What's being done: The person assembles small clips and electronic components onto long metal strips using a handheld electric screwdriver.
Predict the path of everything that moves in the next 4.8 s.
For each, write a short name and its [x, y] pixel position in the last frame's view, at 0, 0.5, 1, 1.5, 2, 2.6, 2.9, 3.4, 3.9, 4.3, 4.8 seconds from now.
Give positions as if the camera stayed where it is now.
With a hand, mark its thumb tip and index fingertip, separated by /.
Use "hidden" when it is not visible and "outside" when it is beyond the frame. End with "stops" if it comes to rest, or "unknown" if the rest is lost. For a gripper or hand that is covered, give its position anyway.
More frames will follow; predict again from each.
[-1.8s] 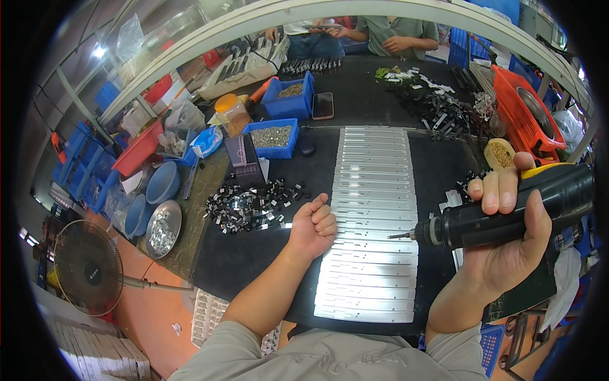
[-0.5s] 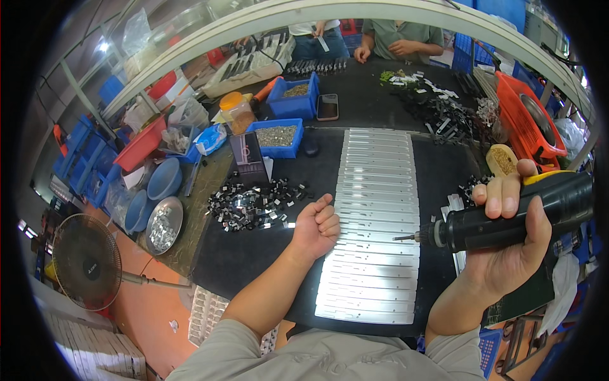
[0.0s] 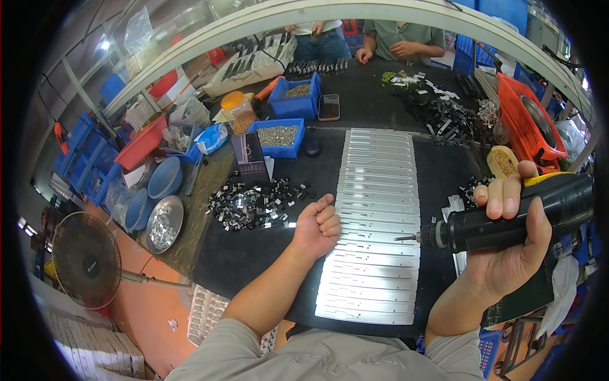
black and yellow electric screwdriver: [515, 217] [513, 216] [511, 214] [511, 214] [510, 219] [482, 168] [430, 144] [426, 146] [420, 151] [445, 152] [425, 173]

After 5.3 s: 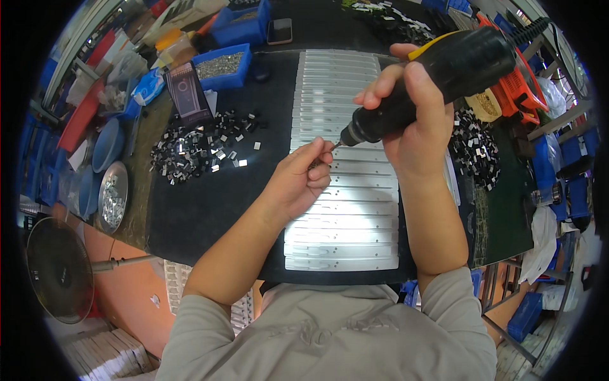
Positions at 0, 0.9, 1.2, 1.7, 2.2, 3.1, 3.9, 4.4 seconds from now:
black and yellow electric screwdriver: [428, 84] [401, 47] [397, 49] [385, 51] [400, 56] [412, 70] [440, 81] [465, 85]
handful of small screws: [314, 164] [285, 144] [286, 144] [285, 147] hidden hidden hidden [276, 143]
left hand: [315, 139]/[328, 147] [281, 132]/[292, 124] [284, 131]/[290, 125] [282, 127]/[289, 130] [294, 131]/[298, 132] [310, 142]/[317, 151] [266, 125]/[278, 126] [273, 128]/[280, 123]
right hand: [417, 69]/[392, 48] [376, 41]/[386, 40] [370, 46]/[380, 45] [356, 56]/[368, 53] [376, 64]/[383, 53] [389, 66]/[375, 52] [447, 67]/[421, 48] [486, 69]/[456, 45]

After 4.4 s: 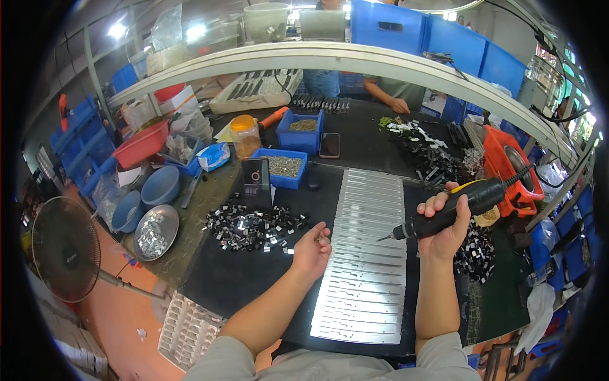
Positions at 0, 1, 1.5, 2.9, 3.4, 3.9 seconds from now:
black and yellow electric screwdriver: [452, 210] [415, 174] [413, 175] [411, 200] stops
left hand: [319, 228]/[324, 225] [323, 227]/[326, 227] [323, 226]/[326, 227] [346, 237]/[350, 240] [347, 234]/[353, 244] [338, 234]/[343, 246]
right hand: [466, 197]/[449, 183] [400, 168]/[402, 172] [402, 168]/[403, 174] [423, 192]/[403, 176] [419, 194]/[400, 178] [402, 199]/[389, 184]

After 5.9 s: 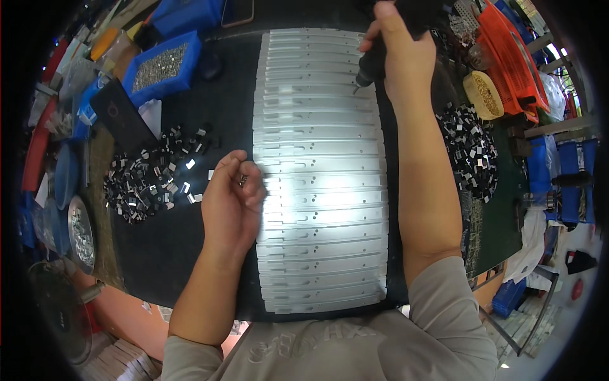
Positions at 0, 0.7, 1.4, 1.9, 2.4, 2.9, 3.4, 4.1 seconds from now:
black and yellow electric screwdriver: [400, 27] [401, 28] [384, 32] [433, 21] [558, 126] [593, 171] [581, 161] [576, 158]
left hand: [234, 161]/[242, 154] [228, 161]/[237, 153] [228, 162]/[236, 154] [223, 159]/[232, 152] [184, 129]/[193, 121] [161, 25]/[173, 22] [252, 318]/[244, 298] [240, 297]/[227, 285]
right hand: [379, 3]/[375, 12] [446, 24]/[384, 12] [435, 10]/[370, 11] [474, 12]/outside unknown

